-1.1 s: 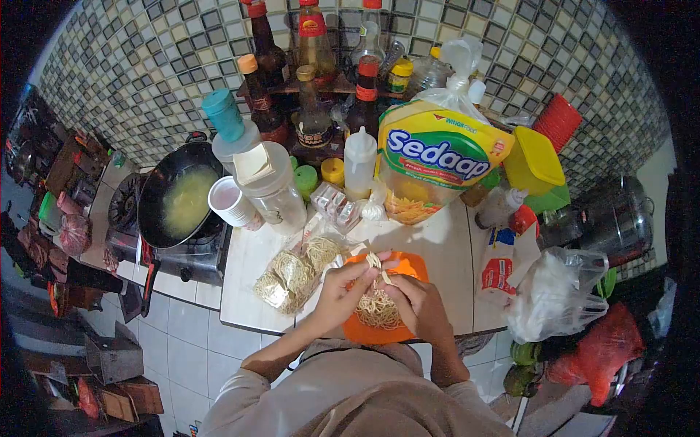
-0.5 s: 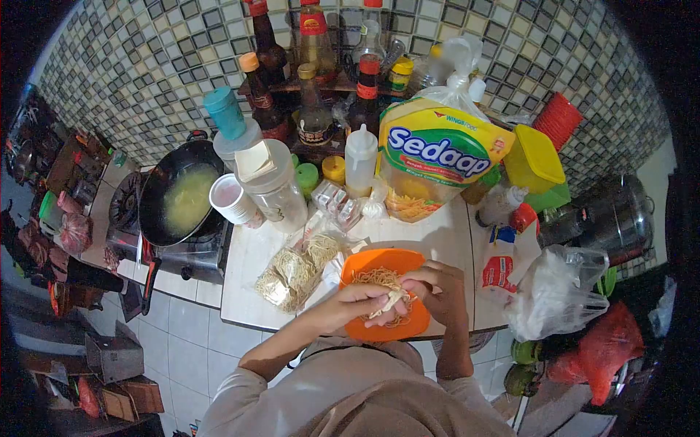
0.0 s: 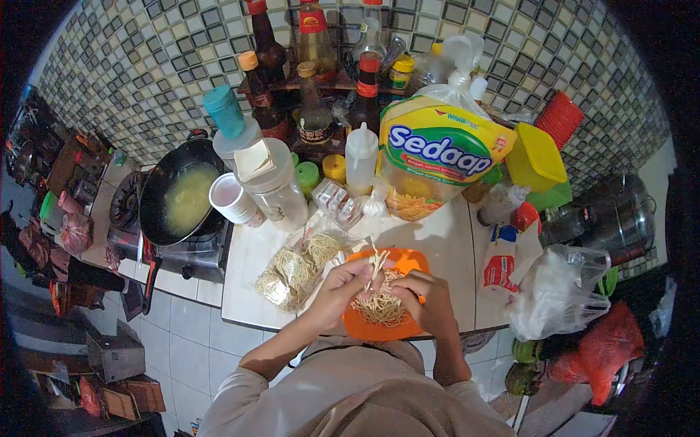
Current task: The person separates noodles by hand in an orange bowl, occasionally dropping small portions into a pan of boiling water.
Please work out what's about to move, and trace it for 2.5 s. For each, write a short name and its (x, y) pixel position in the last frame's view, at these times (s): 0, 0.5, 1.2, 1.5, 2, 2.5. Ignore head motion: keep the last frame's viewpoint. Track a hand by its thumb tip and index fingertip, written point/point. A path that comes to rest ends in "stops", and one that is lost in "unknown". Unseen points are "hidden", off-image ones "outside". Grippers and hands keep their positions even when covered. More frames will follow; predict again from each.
small clump of pale noodle strands: (377, 263) (395, 293) (394, 305) (396, 289) (366, 265) (393, 292)
left hand: (372, 269)/(389, 263) (388, 294)/(401, 291) (389, 294)/(400, 306) (381, 287)/(389, 301) (361, 261)/(368, 270) (387, 292)/(388, 295)
right hand: (392, 290)/(393, 284) (400, 292)/(402, 283) (400, 303)/(394, 294) (401, 289)/(400, 281) (375, 300)/(374, 287) (388, 300)/(394, 293)

